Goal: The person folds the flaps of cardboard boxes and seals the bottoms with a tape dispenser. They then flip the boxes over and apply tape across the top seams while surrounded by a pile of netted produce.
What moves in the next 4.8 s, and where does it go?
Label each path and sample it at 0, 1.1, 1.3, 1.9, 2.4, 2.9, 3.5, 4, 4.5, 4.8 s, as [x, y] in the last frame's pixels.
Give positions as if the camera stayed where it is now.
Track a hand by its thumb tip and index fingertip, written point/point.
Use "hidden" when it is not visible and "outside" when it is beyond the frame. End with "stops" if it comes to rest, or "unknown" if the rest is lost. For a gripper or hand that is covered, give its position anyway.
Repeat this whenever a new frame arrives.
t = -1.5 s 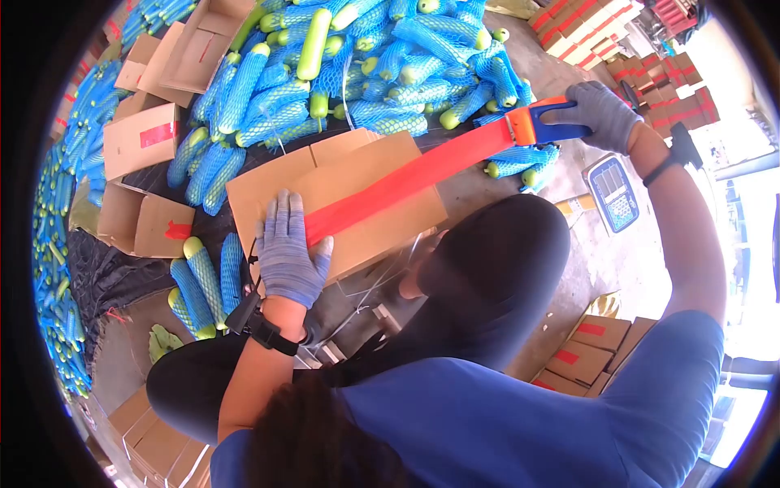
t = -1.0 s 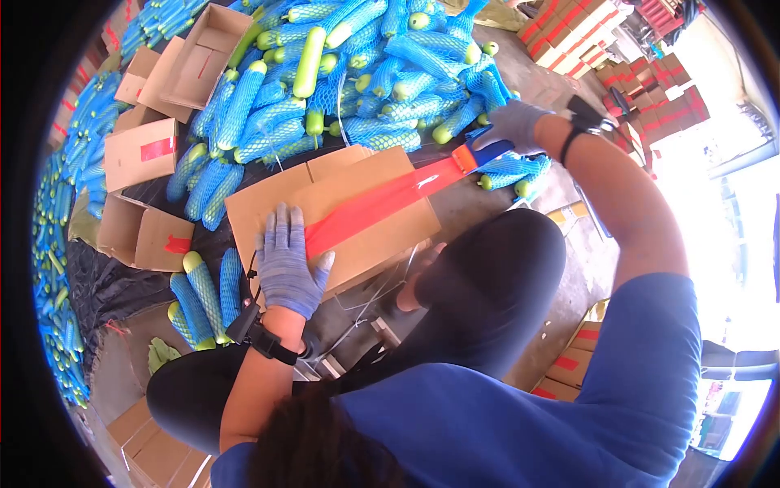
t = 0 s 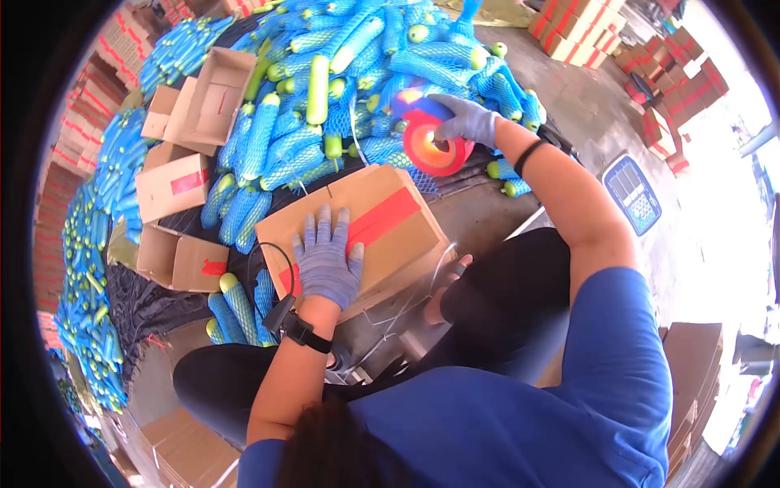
blue tape dispenser with red tape: [431, 134] [165, 68] [262, 132] [376, 179] [333, 232] [348, 292] [375, 305] [349, 188] [301, 216] [374, 135]
cardboard box: [360, 232] [111, 116] [125, 137] [152, 140] stops
cardboard box: hidden [300, 265] [300, 265] [317, 238] [290, 253] [299, 273] [300, 258] [298, 247] [313, 242] [315, 241]
left hand: [361, 247]/[341, 209] [135, 215]/[127, 219] [229, 235]/[231, 231] [279, 258]/[272, 249] [244, 253]/[244, 233] [254, 302]/[255, 294] [237, 263]/[235, 258] [294, 248]/[273, 245] [287, 280]/[272, 278] [314, 254]/[292, 257]
right hand: [434, 144]/[419, 113] [174, 69]/[190, 44] [276, 123]/[270, 111] [383, 180]/[384, 160] [370, 230]/[335, 208] [378, 279]/[347, 267] [411, 291]/[386, 264] [375, 168]/[340, 180] [314, 205]/[300, 201] [397, 159]/[378, 116]

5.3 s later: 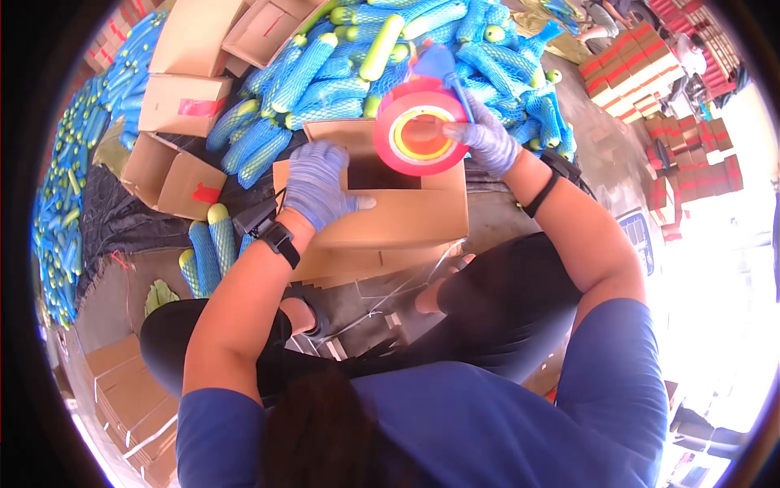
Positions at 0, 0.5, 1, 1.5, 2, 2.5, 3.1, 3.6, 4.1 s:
blue tape dispenser with red tape: [423, 118] [405, 195] [408, 177] [392, 177] [380, 180] [373, 178] [507, 191] [478, 215] [498, 158]
cardboard box: [384, 201] [360, 206] [370, 208] [376, 211] [369, 210] [377, 201] [397, 198] [384, 190] [382, 188]
left hand: [364, 185]/[340, 165] [328, 166]/[332, 149] [325, 157]/[324, 147] [351, 164]/[357, 169] [268, 194]/[273, 196] [289, 182]/[271, 173] [368, 210]/[351, 161] [423, 236]/[422, 186] [376, 198]/[347, 151]
right hand: [448, 134]/[434, 97] [425, 209]/[407, 159] [440, 200]/[407, 155] [430, 204]/[392, 172] [421, 201]/[387, 182] [411, 202]/[376, 177] [546, 213]/[515, 194] [472, 214]/[453, 204] [502, 157]/[495, 138]

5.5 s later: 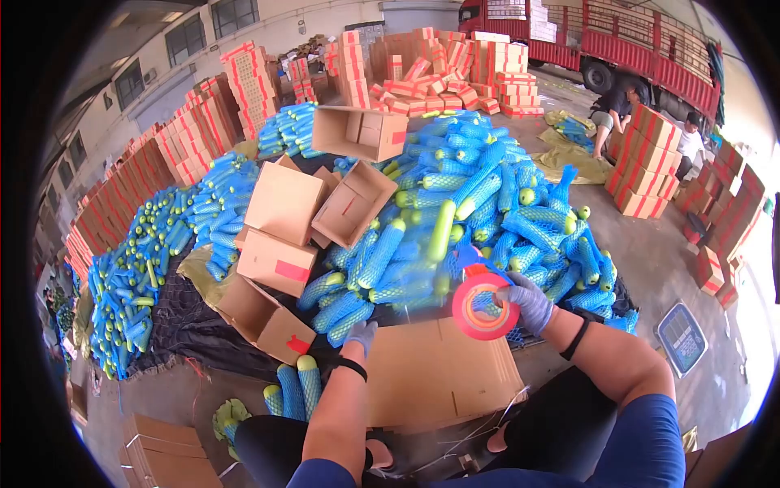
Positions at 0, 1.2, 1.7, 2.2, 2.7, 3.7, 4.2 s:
blue tape dispenser with red tape: [483, 299] [466, 358] [467, 382] [479, 393] [486, 351] [486, 304] [464, 348]
cardboard box: [360, 132] [360, 154] [360, 154] [360, 154] [360, 154] hidden hidden
cardboard box: [436, 370] [441, 356] [436, 355] [426, 352] [457, 350] [455, 355] [444, 365]
left hand: [373, 321]/[369, 323] [342, 323]/[367, 326] [384, 357]/[378, 349] [356, 334]/[353, 333] [423, 353]/[393, 329] [449, 351]/[430, 351] [413, 340]/[405, 318]
right hand: [501, 288]/[492, 275] [490, 360]/[478, 349] [494, 377]/[483, 363] [512, 396]/[495, 377] [502, 341]/[477, 337] [505, 298]/[492, 285] [485, 360]/[467, 325]

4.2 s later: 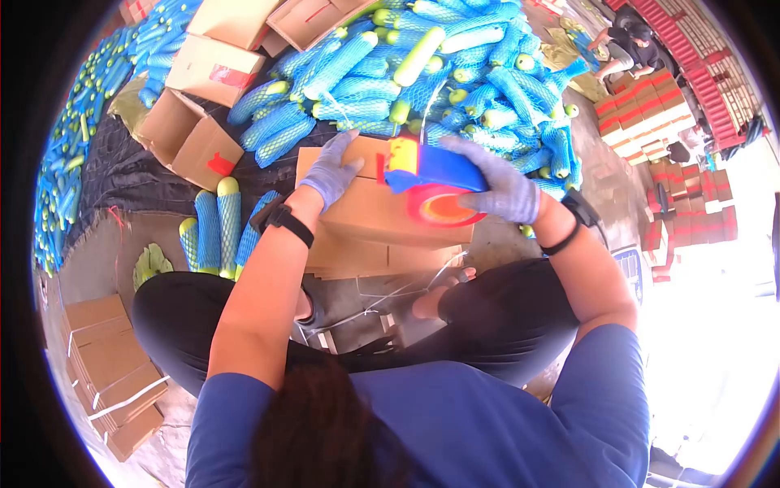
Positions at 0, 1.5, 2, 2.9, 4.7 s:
blue tape dispenser with red tape: [434, 181] [414, 175] [410, 175] [516, 219] [507, 120]
cardboard box: [390, 201] [392, 200] [395, 199] [420, 194] outside
left hand: [360, 163]/[356, 134] [314, 179]/[314, 182] [311, 134]/[315, 113] [410, 208]/[414, 162] [313, 135]/[301, 135]
right hand: [459, 203]/[444, 153] [444, 201]/[418, 172] [436, 203]/[415, 170] [541, 229]/[520, 219] [544, 117]/[525, 92]

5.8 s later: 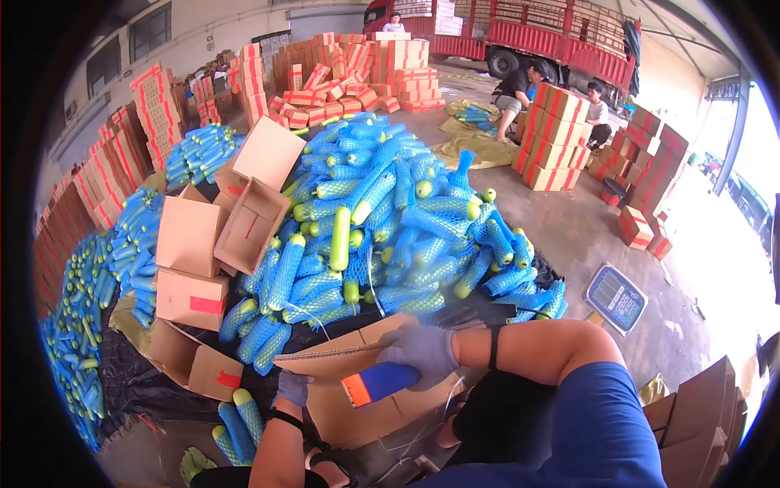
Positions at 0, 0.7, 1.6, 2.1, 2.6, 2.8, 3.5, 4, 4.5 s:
blue tape dispenser with red tape: [379, 383] [381, 398] [399, 415] [391, 422] [401, 385] [403, 371] [401, 320] [379, 319] [409, 357]
cardboard box: [347, 366] [359, 371] [371, 386] [338, 357] [394, 342] [394, 345] [375, 373] [386, 368] [372, 362]
left hand: [307, 375]/[305, 358] [323, 388]/[323, 382] [337, 396]/[329, 381] [287, 358]/[271, 345] [339, 339]/[338, 345] [354, 386]/[353, 356] [346, 420]/[345, 384] [378, 373]/[369, 371] [342, 335]/[332, 309]
right hand: [405, 383]/[383, 361] [411, 401]/[381, 382] [426, 416]/[394, 390] [426, 415]/[400, 397] [416, 390]/[398, 364] [419, 370]/[400, 350] [418, 304]/[408, 313] [400, 328]/[384, 296] [439, 357]/[413, 340]

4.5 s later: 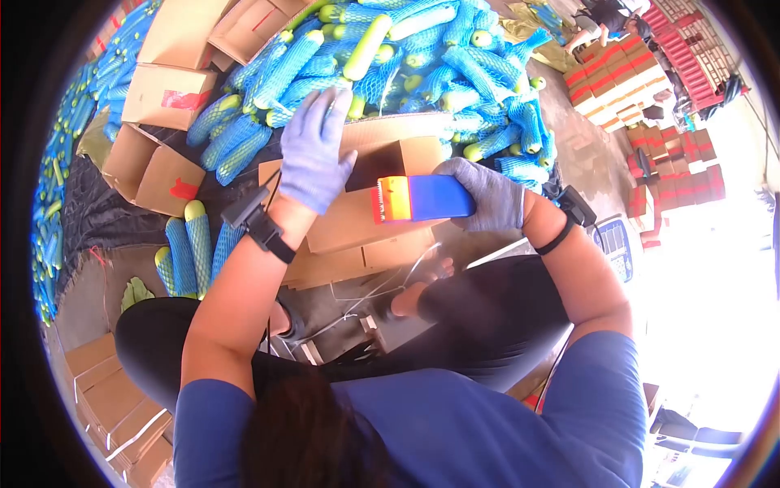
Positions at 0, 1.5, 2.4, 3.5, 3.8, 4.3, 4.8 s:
blue tape dispenser with red tape: [420, 199] [399, 184] [372, 195] [358, 198] [413, 197] [485, 204] [453, 217]
cardboard box: [372, 189] [366, 215] [355, 221] [370, 221] [376, 217] [389, 208] [371, 205]
left hand: [345, 143]/[348, 102] [328, 195]/[324, 187] [240, 186]/[248, 193] [280, 178]/[290, 151] [342, 198]/[334, 165] [373, 227]/[363, 179] [433, 241]/[442, 201]
right hand: [455, 213]/[436, 179] [432, 206]/[411, 146] [407, 226]/[376, 190] [389, 216]/[359, 193] [456, 224]/[422, 195] [511, 209]/[485, 201] [447, 222]/[444, 215]

